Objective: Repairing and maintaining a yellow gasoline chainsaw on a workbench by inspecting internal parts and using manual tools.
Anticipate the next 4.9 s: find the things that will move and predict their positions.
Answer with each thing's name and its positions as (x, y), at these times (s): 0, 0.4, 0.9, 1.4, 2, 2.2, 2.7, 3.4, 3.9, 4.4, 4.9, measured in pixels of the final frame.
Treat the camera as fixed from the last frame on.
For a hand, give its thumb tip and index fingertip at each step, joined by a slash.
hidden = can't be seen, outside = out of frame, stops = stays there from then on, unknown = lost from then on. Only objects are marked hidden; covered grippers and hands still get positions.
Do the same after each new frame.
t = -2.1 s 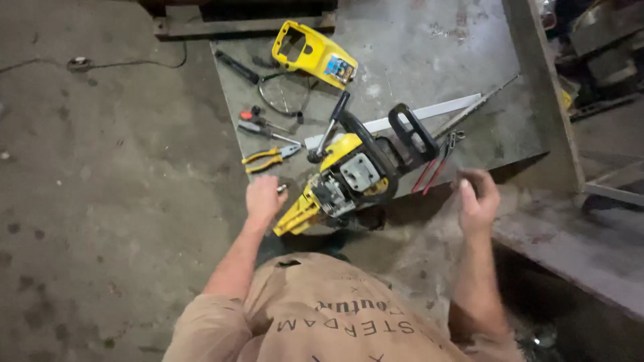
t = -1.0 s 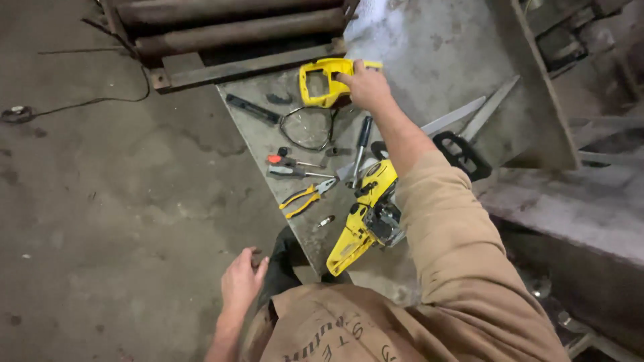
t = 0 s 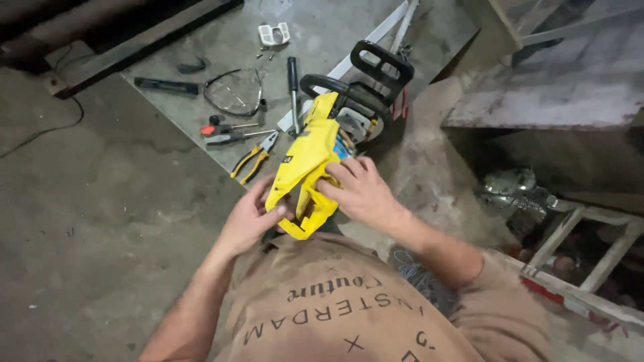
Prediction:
yellow chainsaw top cover: (310, 181) (354, 176) (342, 166) (323, 151) (330, 135) (330, 134) (329, 134) (320, 137) (321, 135) (318, 133) (319, 130)
left hand: (284, 208)/(281, 175) (309, 201)/(314, 171) (290, 186)/(285, 161) (300, 202)/(299, 189) (302, 163)/(302, 162) (299, 164)/(296, 164) (301, 166)/(305, 146) (295, 174)/(306, 158) (298, 169)/(303, 150) stops
right hand: (334, 197)/(318, 185) (370, 199)/(362, 186) (360, 191)/(365, 169) (333, 161)/(331, 153) (337, 150)/(343, 134) (339, 149)/(350, 132) (340, 150)/(355, 133) (330, 159)/(347, 133) (335, 158)/(350, 137) (333, 160)/(348, 140) (330, 162)/(344, 142)

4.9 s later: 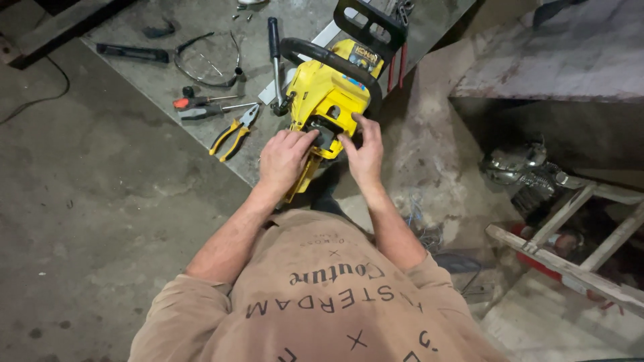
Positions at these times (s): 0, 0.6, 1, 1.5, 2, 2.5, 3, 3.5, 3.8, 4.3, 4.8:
yellow chainsaw top cover: (329, 106) (329, 107) (327, 108) (332, 106) (333, 106) (335, 105) (335, 105) (336, 105) (334, 106) (340, 98) (338, 100)
left hand: (311, 150)/(316, 132) (310, 152)/(315, 134) (310, 151)/(316, 136) (311, 150)/(317, 134) (311, 149)/(316, 134) (313, 150)/(316, 135) (315, 153)/(318, 135) (314, 152)/(319, 134) (313, 153)/(316, 136) (314, 148)/(310, 125) (319, 123)/(313, 93)
right hand: (340, 138)/(355, 116) (341, 141)/(361, 112) (346, 134)/(360, 109) (345, 136)/(362, 114) (346, 138)/(361, 118) (346, 148)/(356, 116) (346, 146)/(359, 113) (345, 147)/(367, 108) (343, 149)/(365, 108) (349, 144)/(372, 101) (351, 141)/(370, 99)

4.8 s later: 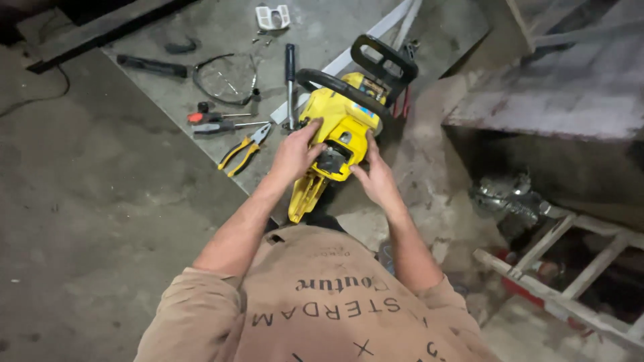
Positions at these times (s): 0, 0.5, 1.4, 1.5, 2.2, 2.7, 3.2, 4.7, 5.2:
yellow chainsaw top cover: (342, 131) (334, 136) (347, 125) (346, 129) (351, 131) (350, 135) (354, 138) (364, 123) (364, 126)
yellow gasoline chainsaw: (347, 117) (359, 120) (378, 108) (378, 106) (374, 122) (364, 126) (357, 133) (362, 118) (365, 118)
left hand: (324, 151)/(320, 123) (341, 151)/(320, 107) (373, 148)/(347, 94) (365, 161)/(328, 112) (367, 195)/(318, 162) (365, 200)/(318, 167) (342, 215)/(317, 195) (333, 202)/(332, 186) (327, 205)/(327, 189)
right hand: (352, 169)/(372, 133) (409, 148)/(411, 130) (381, 171)/(377, 165) (381, 172)/(379, 167) (372, 155)/(346, 140) (377, 165)/(344, 147) (382, 188)/(336, 160) (382, 183)/(330, 159) (376, 184)/(332, 157)

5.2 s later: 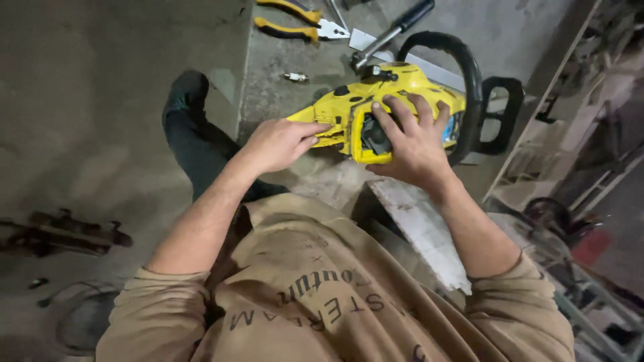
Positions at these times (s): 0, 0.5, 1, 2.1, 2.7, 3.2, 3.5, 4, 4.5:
yellow chainsaw top cover: (402, 116) (375, 115) (373, 112) (376, 121) (366, 116) stops
yellow gasoline chainsaw: (415, 111) (390, 109) (388, 108) (392, 113) (382, 109) stops
left hand: (317, 143)/(329, 130) (305, 152)/(310, 127) (308, 152)/(313, 126) (304, 152)/(306, 129) outside outside outside outside outside
right hand: (373, 169)/(376, 109) (383, 173)/(388, 104) (396, 162)/(398, 104) (406, 156)/(419, 105) (393, 174)/(426, 131) (338, 232)/(353, 219) (323, 230)/(336, 219) (323, 230)/(334, 218) (320, 225)/(331, 208)

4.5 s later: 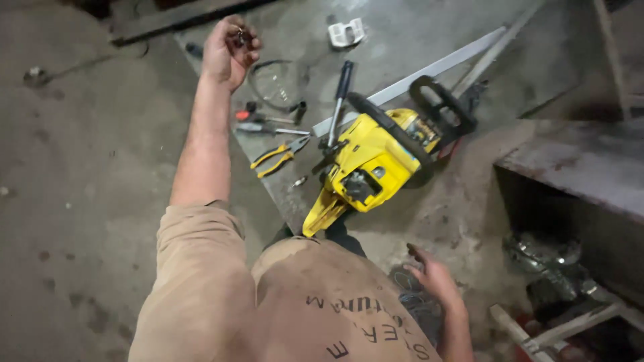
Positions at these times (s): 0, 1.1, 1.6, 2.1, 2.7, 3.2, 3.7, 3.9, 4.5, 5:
yellow chainsaw top cover: (374, 168) (374, 168) (374, 168) (374, 168) (374, 168) (374, 168) (374, 168) (374, 168) (374, 168) (393, 151)
grey-handled screwdriver: (268, 129) (276, 123) (385, 258) (457, 281) (475, 285) (480, 277) (475, 243) (473, 243) (466, 231) (452, 215)
small metal screws: (240, 36) hidden (362, 260) (402, 257) (423, 252) (430, 251) (425, 213) (425, 214) hidden hidden
left hand: (231, 26)/(238, 25) (277, 131)/(276, 126) (351, 244)/(360, 238) (383, 236)/(388, 239) (404, 243)/(407, 240) (414, 242)/(416, 240) (413, 209)/(421, 205) (411, 209)/(418, 204) (434, 238)/(436, 241) (423, 205)/(430, 195)
right hand: (405, 268)/(411, 248) (397, 279)/(400, 257) (389, 276)/(386, 249) (469, 309)/(470, 281) (495, 311)/(490, 285) (504, 310)/(491, 284) (501, 278)/(500, 254) (498, 273)/(493, 253) (475, 245)/(472, 225) (450, 224)/(471, 198)

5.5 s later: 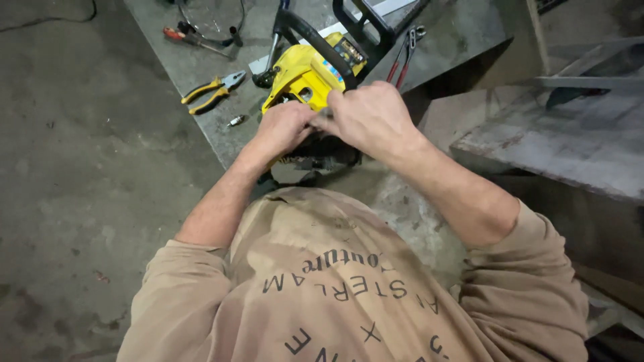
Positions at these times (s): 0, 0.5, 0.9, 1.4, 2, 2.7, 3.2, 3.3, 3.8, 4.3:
yellow chainsaw top cover: (305, 85) (303, 81) (303, 81) (298, 78) (296, 76) (298, 79) (300, 76) stops
grey-handled screwdriver: (325, 117) (323, 124) (318, 122) (311, 122) (315, 117) (319, 113) (320, 107) (307, 115) (314, 110) (316, 103)
left hand: (313, 129)/(310, 124) (310, 128)/(311, 122) (308, 123)/(311, 119) (309, 124)/(307, 121) (311, 123)/(309, 121) (306, 119)/(305, 118) (309, 117)/(306, 114) stops
right hand: (321, 122)/(348, 111) (327, 142)/(314, 96) (319, 128)/(333, 113) (323, 125)/(319, 109) (324, 122)/(337, 115) (317, 129)/(332, 97) (308, 126)/(341, 107) (320, 120)/(306, 101) (313, 127)/(319, 90) (304, 116)/(338, 105)

